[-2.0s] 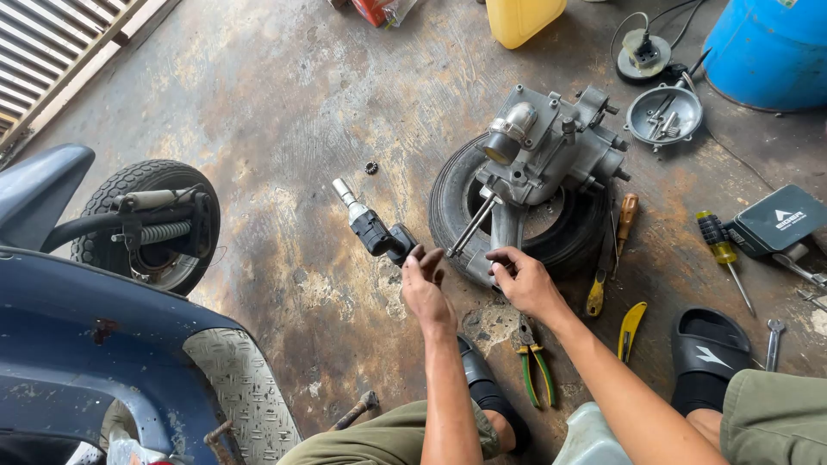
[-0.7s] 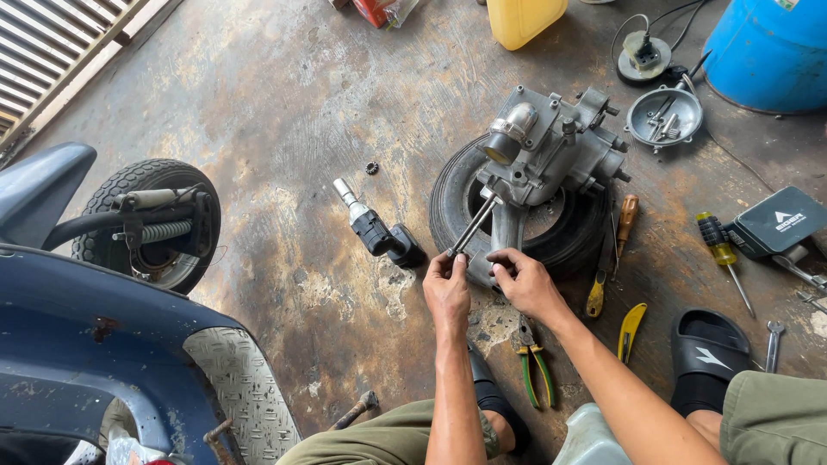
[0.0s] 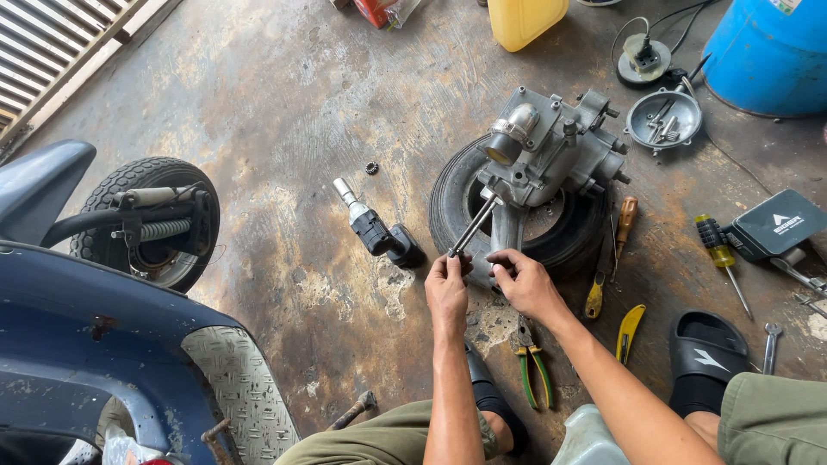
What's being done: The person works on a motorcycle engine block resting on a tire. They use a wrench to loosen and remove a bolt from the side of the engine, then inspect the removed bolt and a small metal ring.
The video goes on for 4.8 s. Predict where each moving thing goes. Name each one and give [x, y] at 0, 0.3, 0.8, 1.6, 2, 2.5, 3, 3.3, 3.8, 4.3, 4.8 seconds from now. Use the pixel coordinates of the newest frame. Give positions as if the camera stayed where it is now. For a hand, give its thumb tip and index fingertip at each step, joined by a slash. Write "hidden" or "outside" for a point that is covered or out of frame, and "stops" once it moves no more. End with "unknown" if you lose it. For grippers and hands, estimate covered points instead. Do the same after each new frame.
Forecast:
left hand: [452, 255]/[461, 253] [447, 254]/[459, 253] [431, 253]/[450, 244] [440, 255]/[462, 254] [439, 256]/[452, 250] [455, 258]/[456, 254] [450, 265]/[445, 255] [463, 264]/[448, 252] [462, 263]/[450, 252] [452, 260]/[454, 256] [427, 260]/[439, 251]

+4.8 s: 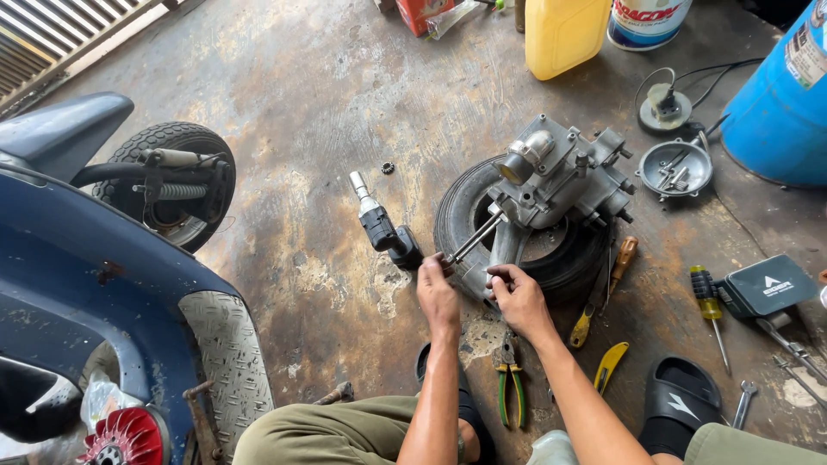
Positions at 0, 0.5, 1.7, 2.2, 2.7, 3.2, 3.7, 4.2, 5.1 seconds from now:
left hand: [430, 259]/[443, 252] [449, 255]/[454, 259] [456, 251]/[461, 251] [460, 266]/[468, 264] [461, 261]/[460, 258] [455, 262]/[459, 260] [446, 262]/[455, 256] [454, 265]/[452, 255] [451, 261]/[459, 263]

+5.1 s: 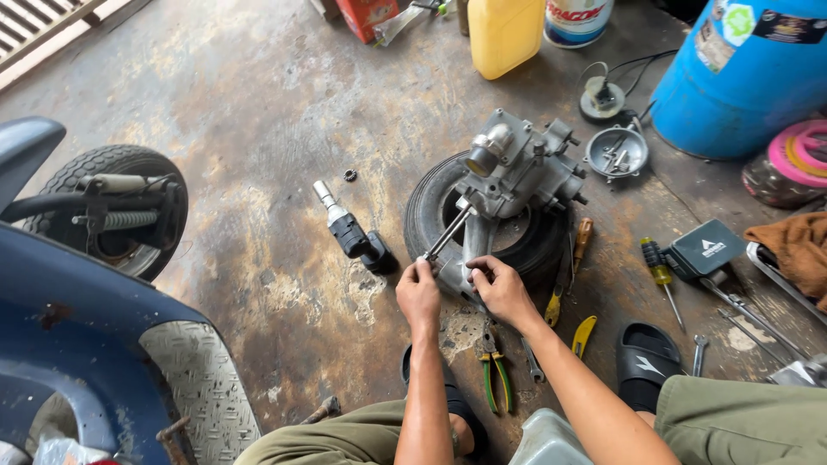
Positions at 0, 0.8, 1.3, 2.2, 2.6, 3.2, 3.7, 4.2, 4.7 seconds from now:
grey metal engine block: [513, 172] [525, 155] [519, 164] [513, 172] [521, 184] [503, 192] stops
left hand: [422, 261]/[429, 262] [498, 204]/[487, 202] [501, 174]/[474, 189] [467, 163]/[473, 168] [477, 157]/[477, 167] [458, 163]/[460, 151] [459, 147]/[461, 149] [454, 146]/[461, 150] [462, 154]/[460, 141]
right hand: [476, 275]/[467, 269] [616, 132]/[607, 143] [569, 147]/[577, 160] [579, 170]/[576, 192] [592, 212]/[584, 229] [550, 237]/[554, 254] [603, 246]/[593, 262] [605, 205]/[607, 214] [593, 216]/[580, 237]

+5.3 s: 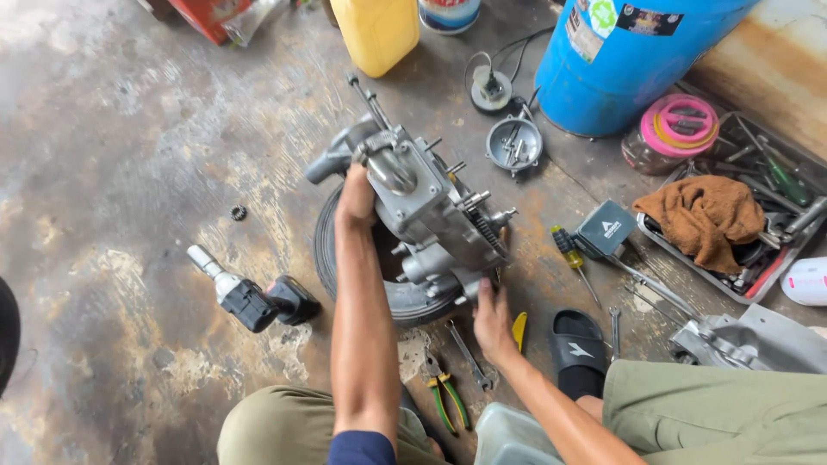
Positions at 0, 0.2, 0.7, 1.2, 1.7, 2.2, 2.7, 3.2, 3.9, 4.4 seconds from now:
grey metal engine block: [429, 213] [414, 213] stops
silver combination wrench: [467, 354] [467, 354] [467, 354] [467, 354] [467, 354] [467, 354] [467, 354] [467, 354] [451, 330] [460, 352]
left hand: [385, 165]/[396, 151] [364, 163]/[376, 150] [348, 150]/[361, 143] [342, 165]/[359, 159] [361, 253]/[360, 245] [397, 281]/[401, 274] [432, 301]/[437, 294] [427, 299]/[439, 299] [427, 310]/[427, 294] [433, 307]/[429, 293]
right hand: [484, 279]/[483, 285] [455, 278]/[476, 282] [446, 282]/[465, 282] [447, 285]/[457, 278] [443, 286]/[454, 285] [472, 276]/[474, 294] [466, 286]/[471, 292] [469, 281]/[474, 296] [458, 359]/[452, 334] [464, 366]/[465, 358]

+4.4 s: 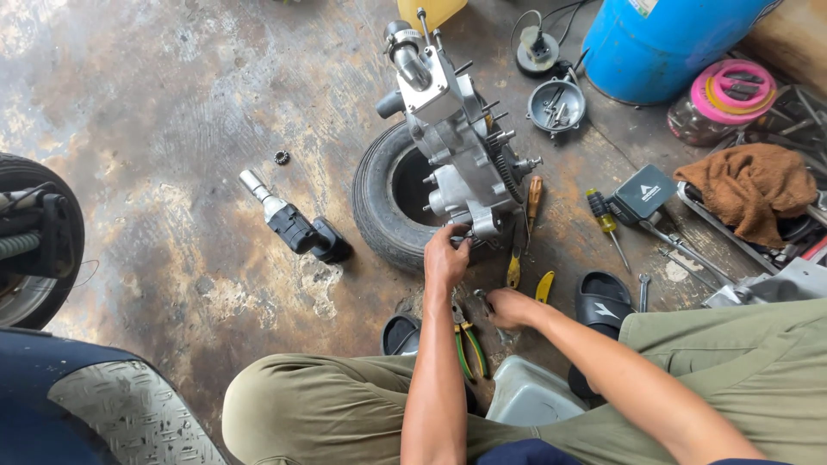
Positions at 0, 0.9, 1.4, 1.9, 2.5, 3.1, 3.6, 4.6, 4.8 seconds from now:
green and yellow pliers: [467, 338] [467, 338] [467, 338] [467, 338] [467, 338] [467, 338] [451, 319] [465, 308] [466, 293]
silver combination wrench: [488, 305] [526, 260] [519, 260] [515, 260] [526, 262] [520, 264] [518, 249] [524, 240] [524, 242]
left hand: [469, 245]/[467, 232] [475, 238]/[473, 228] [478, 240]/[474, 226] [483, 240]/[474, 231] [482, 239]/[479, 230] [471, 243]/[467, 227] [457, 321]/[444, 320] [470, 322]/[452, 312] [479, 305]/[458, 291]
right hand: [492, 316]/[493, 310] [519, 251]/[521, 236] [508, 244]/[512, 222] [503, 243]/[511, 225] [515, 246]/[511, 222] [510, 248]/[510, 219] [508, 238]/[509, 221] [502, 232]/[502, 229] [501, 236]/[502, 230]

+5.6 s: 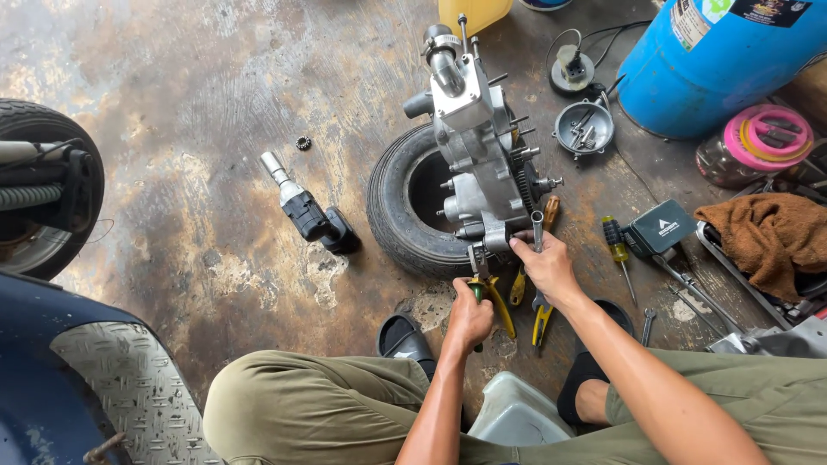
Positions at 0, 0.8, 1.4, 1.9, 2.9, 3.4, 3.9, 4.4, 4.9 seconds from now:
silver combination wrench: [539, 254] [539, 255] [534, 278] [532, 282] [531, 280] [531, 278] [524, 264] [535, 282] [532, 279]
left hand: [484, 303]/[472, 284] [497, 288]/[477, 275] [505, 292]/[495, 284] [507, 296]/[502, 286] [501, 296]/[497, 290] [504, 298]/[496, 292] [500, 297]/[491, 294] [508, 293]/[499, 284] [511, 287]/[501, 270]
right hand: [513, 242]/[516, 239] [513, 243]/[515, 239] [522, 272]/[526, 249] [519, 271]/[525, 239] [525, 282]/[525, 256] [521, 282]/[527, 262] [537, 263]/[526, 245] [526, 271]/[523, 268] [524, 267]/[522, 277]

